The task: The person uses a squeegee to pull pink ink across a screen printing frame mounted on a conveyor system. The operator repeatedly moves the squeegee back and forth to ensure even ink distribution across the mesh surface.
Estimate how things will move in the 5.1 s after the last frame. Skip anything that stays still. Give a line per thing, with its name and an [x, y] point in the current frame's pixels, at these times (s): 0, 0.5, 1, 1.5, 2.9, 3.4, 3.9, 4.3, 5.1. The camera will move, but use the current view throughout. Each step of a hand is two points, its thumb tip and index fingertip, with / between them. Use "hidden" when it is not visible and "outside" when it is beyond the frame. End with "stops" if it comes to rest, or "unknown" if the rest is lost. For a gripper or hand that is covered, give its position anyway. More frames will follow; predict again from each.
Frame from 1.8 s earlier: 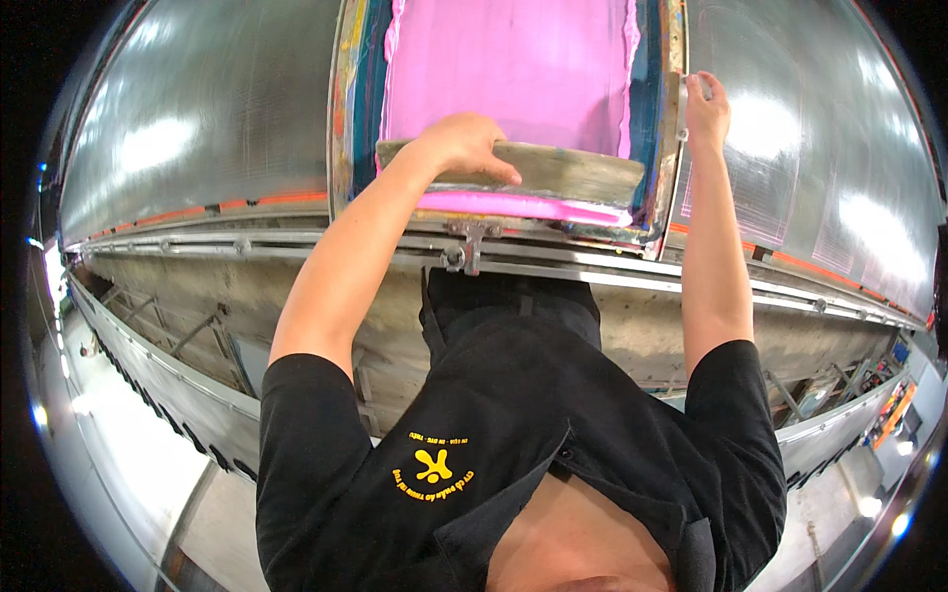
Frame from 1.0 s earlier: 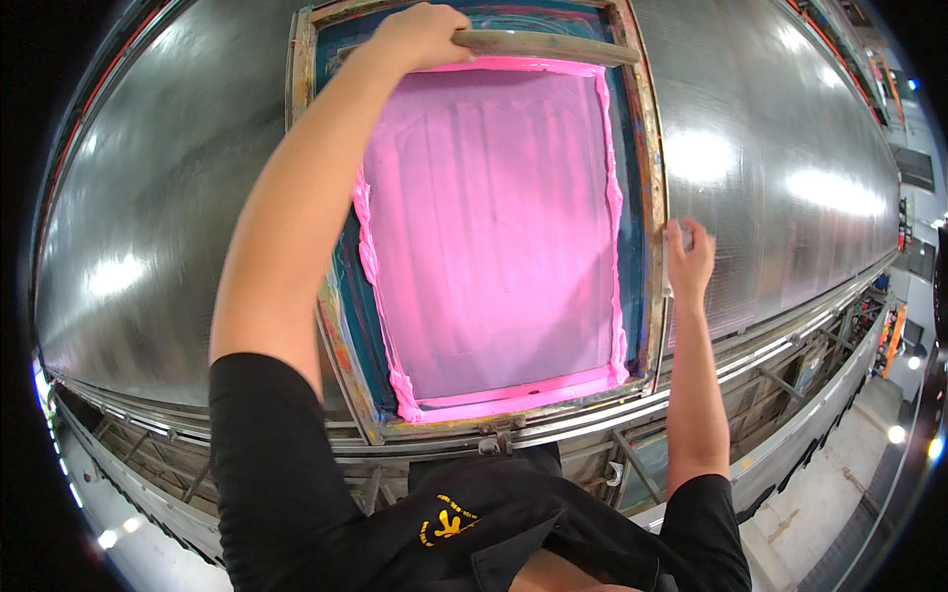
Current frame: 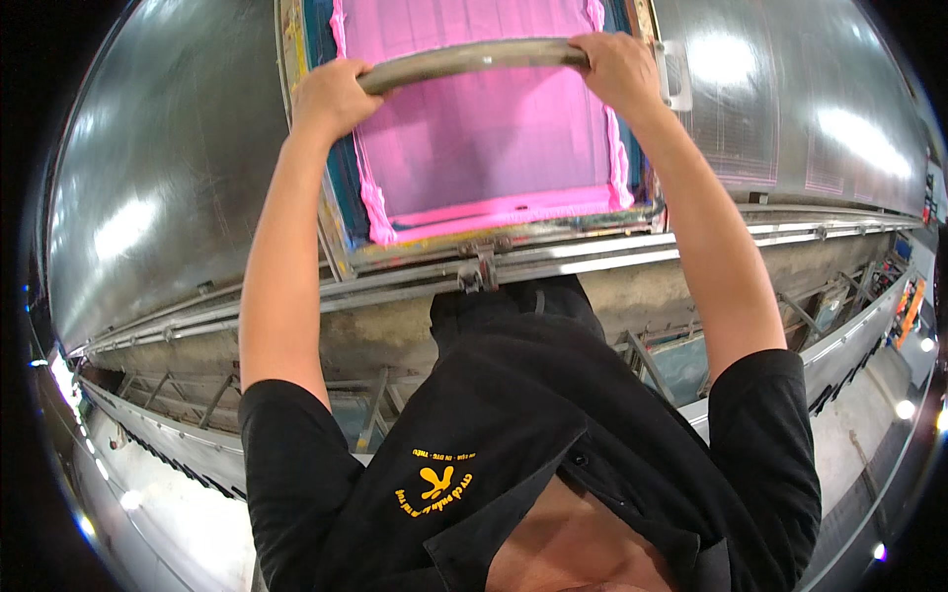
wooden squeegee: [474, 58] [501, 230] [506, 214] [513, 215] [510, 225] [484, 232] [408, 238] [416, 245] [383, 186]
screen printing frame with pink ink: [477, 96] [477, 96] [477, 96] [477, 96] [467, 45] [443, 33] [368, 46] [401, 76] [396, 60]
left hand: [393, 91]/[369, 75] [416, 258]/[405, 226] [479, 232]/[482, 208] [484, 233]/[486, 210] [463, 258]/[477, 225] [424, 272]/[440, 234] [374, 264]/[379, 233] [388, 264]/[392, 234] [381, 198]/[371, 168]
right hand: [576, 60]/[574, 45] [603, 223]/[595, 209] [516, 289]/[517, 269] [484, 265]/[484, 275] [649, 43]/[654, 49] [655, 13]/[652, 17] outside outside [592, 7]/[605, 1]

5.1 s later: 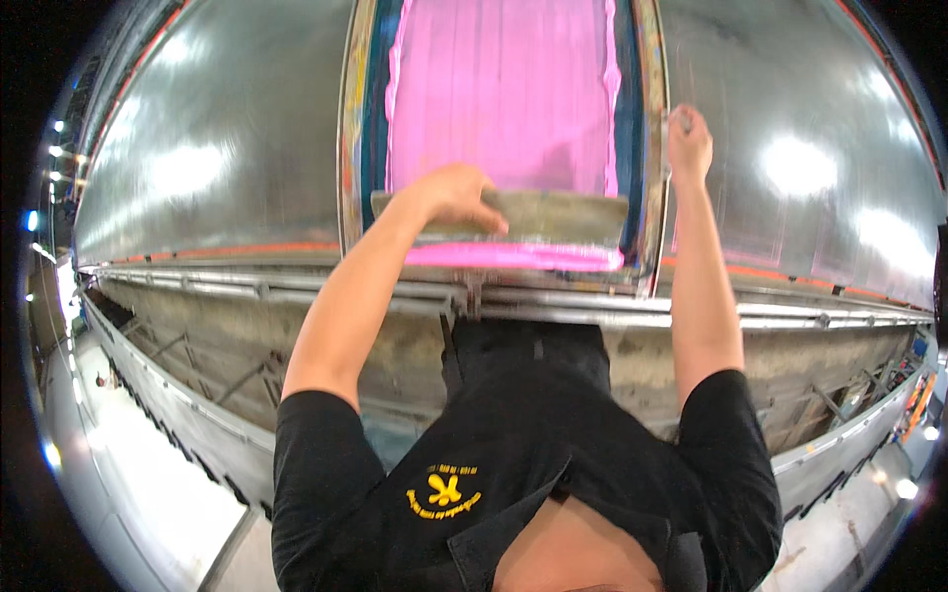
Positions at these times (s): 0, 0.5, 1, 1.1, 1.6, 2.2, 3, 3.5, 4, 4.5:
wooden squeegee: [501, 216] outside outside outside [511, 81] [499, 269] [513, 254] [503, 261] [504, 251] [522, 239]
screen printing frame with pink ink: [504, 111] [510, 101] [513, 97] [515, 94] [515, 131] [505, 142] [507, 101] [506, 101] [508, 93] [484, 99]
left hand: [500, 225]/[490, 200] outside outside outside [497, 84]/[514, 73] [478, 277]/[504, 252] [512, 268]/[526, 255] [514, 276]/[522, 261] [511, 262]/[523, 249] [523, 256]/[526, 247]
right hand: [673, 115]/[682, 110] [680, 130]/[692, 130] [680, 132]/[691, 134] [678, 131]/[691, 133] [670, 117]/[687, 116] [665, 111]/[682, 109] [689, 111]/[695, 104] [689, 117]/[691, 114] [691, 113]/[699, 111] unknown

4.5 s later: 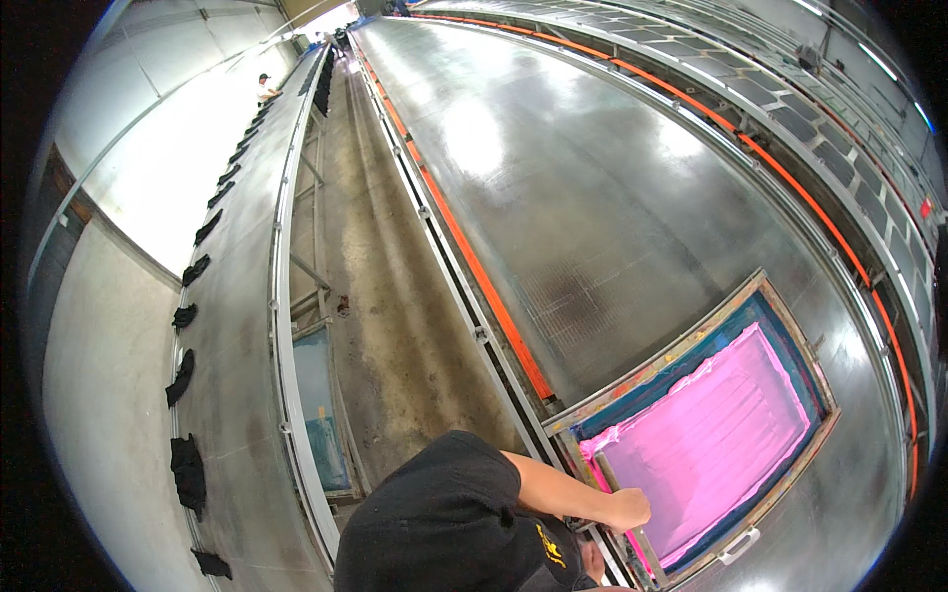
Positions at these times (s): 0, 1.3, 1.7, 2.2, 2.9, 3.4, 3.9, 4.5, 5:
wooden squeegee: [628, 515] [628, 517] [623, 514] [618, 514] [622, 513] [630, 496] [789, 395] [767, 407] [659, 486]
screen printing frame with pink ink: [708, 441] [708, 441] [708, 442] [700, 461] [699, 471] [702, 452] [708, 451] [704, 454] [674, 460]
left hand: [618, 523]/[624, 521] [618, 524]/[623, 521] [612, 526]/[624, 523] [607, 517]/[622, 515] [616, 527]/[623, 505] [633, 503]/[644, 482] [787, 408]/[796, 396] [766, 420]/[767, 404] [655, 488]/[662, 483]

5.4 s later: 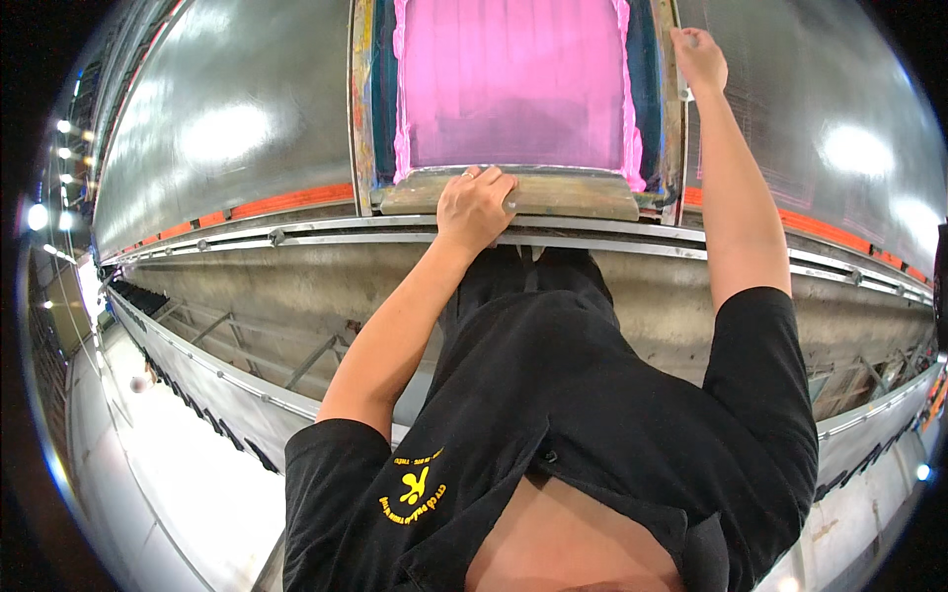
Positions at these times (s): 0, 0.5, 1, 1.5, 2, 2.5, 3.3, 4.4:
wooden squeegee: [511, 194] [515, 189] [512, 176] [506, 172] [513, 184] [512, 196] [322, 208] [305, 132]
screen printing frame with pink ink: [514, 74] [518, 42] [518, 42] [518, 42] [518, 42] [523, 35] [341, 68] [333, 78]
left hand: [509, 200]/[511, 187] [504, 198]/[508, 181] [508, 180]/[512, 166] [506, 183]/[507, 163] [500, 197]/[508, 176] [497, 211]/[511, 186] [312, 217]/[313, 201] [288, 148]/[293, 135]
right hand: [672, 32]/[684, 33] [580, 254]/[579, 255] [491, 224]/[495, 227] [486, 242]/[487, 241] [665, 173]/[659, 171] [685, 35]/[688, 49] [429, 28]/[446, 24] [416, 49]/[437, 41]

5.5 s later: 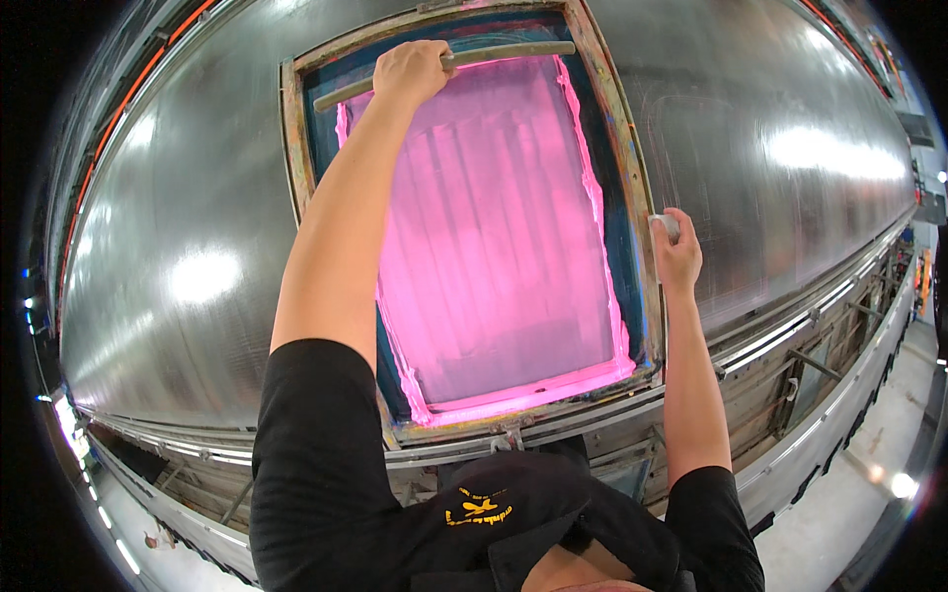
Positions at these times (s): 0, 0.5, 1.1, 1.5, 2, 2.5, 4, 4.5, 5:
wooden squeegee: [444, 62] [475, 193] [526, 412] [526, 408] [520, 398] [525, 420] [543, 396] [531, 404] [513, 369]
screen printing frame with pink ink: [481, 229] [496, 266] [489, 278] [482, 243] [482, 243] [482, 243] [491, 262] stops
left hand: [452, 73]/[443, 63] [477, 202]/[471, 189] [520, 415]/[529, 399] [527, 412]/[533, 401] [534, 402]/[532, 390] [536, 425]/[525, 407] [546, 406]/[547, 389] [540, 409]/[528, 401] [534, 385]/[504, 359]
right hand: [658, 222]/[668, 213] [648, 208]/[661, 195] [639, 199]/[652, 181] [649, 408]/[643, 408] [510, 423]/[508, 428] [508, 445]/[504, 440] [661, 159]/[655, 157] [662, 175]/[657, 175] [647, 180]/[652, 175]

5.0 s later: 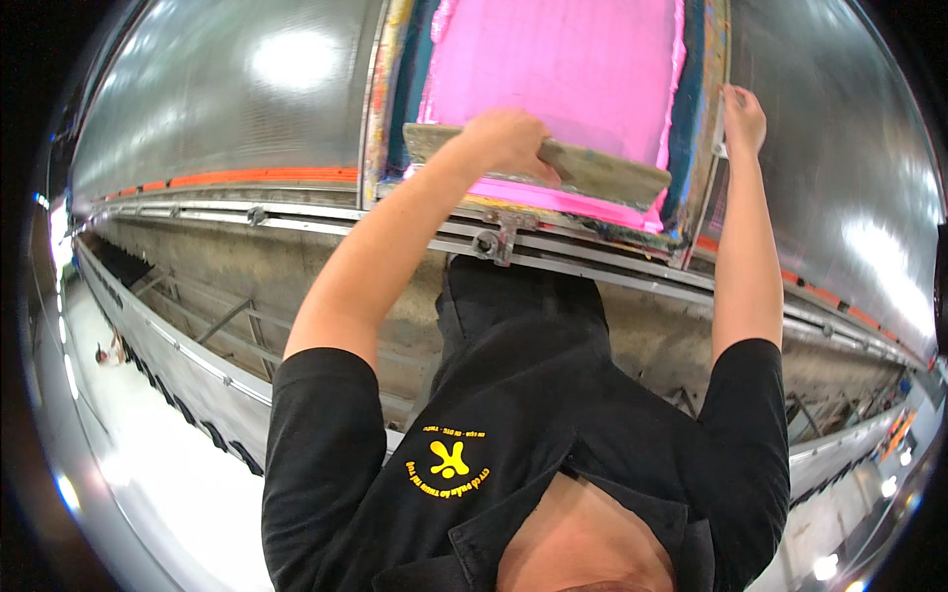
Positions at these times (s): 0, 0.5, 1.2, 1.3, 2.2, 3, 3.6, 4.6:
wooden squeegee: [538, 161] outside outside outside [525, 218] [530, 205] [539, 192] [534, 197]
screen printing frame with pink ink: [551, 81] [564, 49] [569, 49] [568, 49] [547, 86] [561, 44] [561, 44] [551, 48]
left hand: [553, 184]/[532, 152] [588, 8]/outside outside outside [519, 231]/[527, 216] [538, 212]/[532, 201] [545, 211]/[539, 194] [542, 213]/[539, 197]
right hand: [726, 85]/[731, 89] [728, 101]/[733, 111] [725, 99]/[731, 110] [725, 97]/[731, 108] [717, 83]/[725, 86] [661, 253]/[655, 254] [510, 260]/[508, 264] [727, 103]/[729, 109]

